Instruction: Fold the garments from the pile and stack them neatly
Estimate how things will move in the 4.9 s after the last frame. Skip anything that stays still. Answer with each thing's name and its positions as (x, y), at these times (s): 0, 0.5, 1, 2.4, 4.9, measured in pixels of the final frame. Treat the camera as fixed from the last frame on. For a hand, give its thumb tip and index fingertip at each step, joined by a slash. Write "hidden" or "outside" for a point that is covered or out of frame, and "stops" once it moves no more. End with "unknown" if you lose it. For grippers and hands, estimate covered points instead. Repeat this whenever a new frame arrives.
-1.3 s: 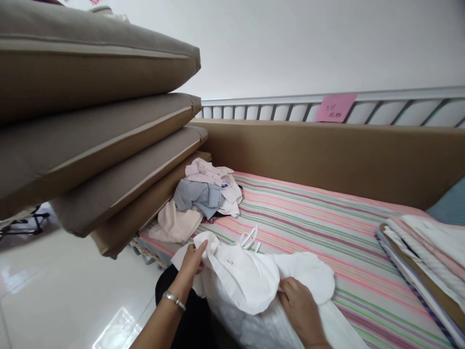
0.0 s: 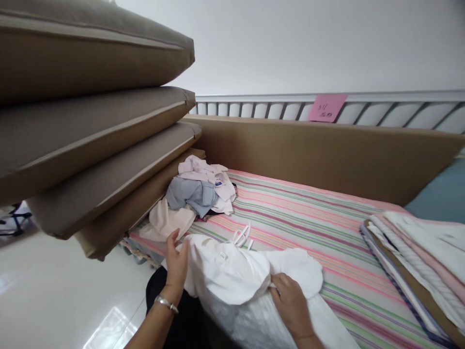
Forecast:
white short-sleeved blouse: (247, 299) (247, 301) (251, 298) (249, 285) (271, 256)
left hand: (189, 240)/(184, 231) (200, 250)/(204, 247) (214, 265)/(222, 260) (219, 224)/(220, 219) (213, 258)/(210, 261)
right hand: (272, 285)/(268, 282) (273, 285)/(268, 282) (267, 267)/(270, 257) (285, 255)/(274, 246) unknown

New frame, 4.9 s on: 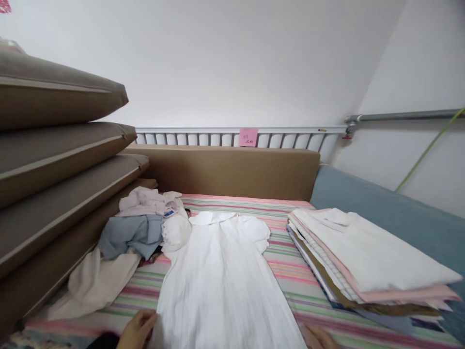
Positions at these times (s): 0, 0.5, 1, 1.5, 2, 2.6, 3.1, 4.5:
white short-sleeved blouse: (222, 281) (221, 301) (221, 295) (222, 278) (219, 264) (213, 266) (216, 284) (224, 305)
left hand: (158, 312)/(157, 317) (157, 339)/(155, 344) (157, 326)/(157, 310) (198, 302)/(200, 282) (200, 256)/(198, 245) (188, 252)/(186, 242) (171, 293)/(172, 276) outside

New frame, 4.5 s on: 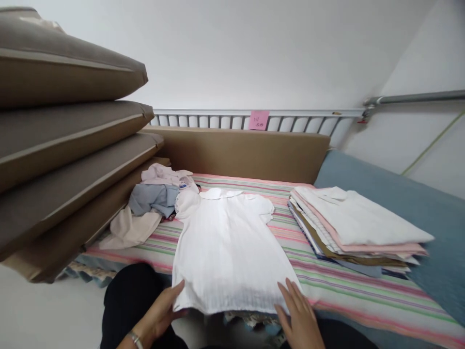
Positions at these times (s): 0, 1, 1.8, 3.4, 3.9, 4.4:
white short-sleeved blouse: (229, 247) (232, 240) (235, 241) (233, 243) (227, 236) (228, 229)
left hand: (185, 277)/(192, 285) (223, 272)/(233, 258) (231, 258)/(231, 259) (194, 268)/(199, 274) (205, 273)/(212, 254) (196, 240)/(199, 231)
right hand: (274, 305)/(273, 283) (250, 273)/(245, 266) (236, 298)/(240, 304) unknown

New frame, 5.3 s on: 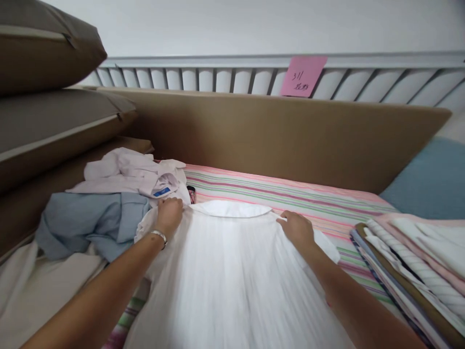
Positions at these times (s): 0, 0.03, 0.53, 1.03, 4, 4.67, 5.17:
white short-sleeved blouse: (232, 286) (233, 286) (236, 299) (264, 241) (236, 290) (233, 283) (232, 292)
left hand: (183, 207)/(182, 208) (183, 208)/(182, 209) (176, 201)/(175, 201) unknown
right hand: (281, 218)/(282, 218) (281, 219)/(282, 218) (303, 204)/(302, 202) unknown

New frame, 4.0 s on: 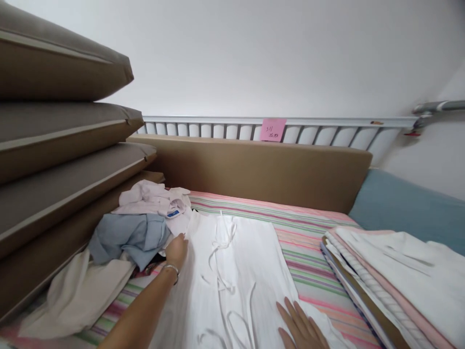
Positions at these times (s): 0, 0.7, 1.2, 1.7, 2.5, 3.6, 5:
white short-sleeved blouse: (232, 291) (230, 285) (230, 296) (232, 311) (227, 324) (213, 328) (220, 328)
left hand: (185, 240)/(184, 239) (206, 248)/(207, 238) (206, 238)/(204, 228) outside/(256, 337) outside outside outside/(236, 339)
right hand: (282, 331)/(277, 305) (252, 250)/(252, 239) (263, 241)/(267, 234) unknown

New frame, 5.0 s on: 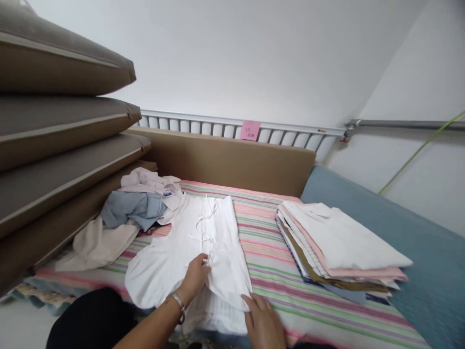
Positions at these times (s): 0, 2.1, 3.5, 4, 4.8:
white short-sleeved blouse: (203, 257) (195, 243) (209, 236) (212, 238) (206, 249)
left hand: (208, 269)/(213, 260) (175, 261)/(180, 248) unknown
right hand: (251, 312)/(242, 296) (224, 243)/(227, 232) (186, 210)/(187, 205) (207, 211)/(206, 207) (230, 245)/(231, 245)

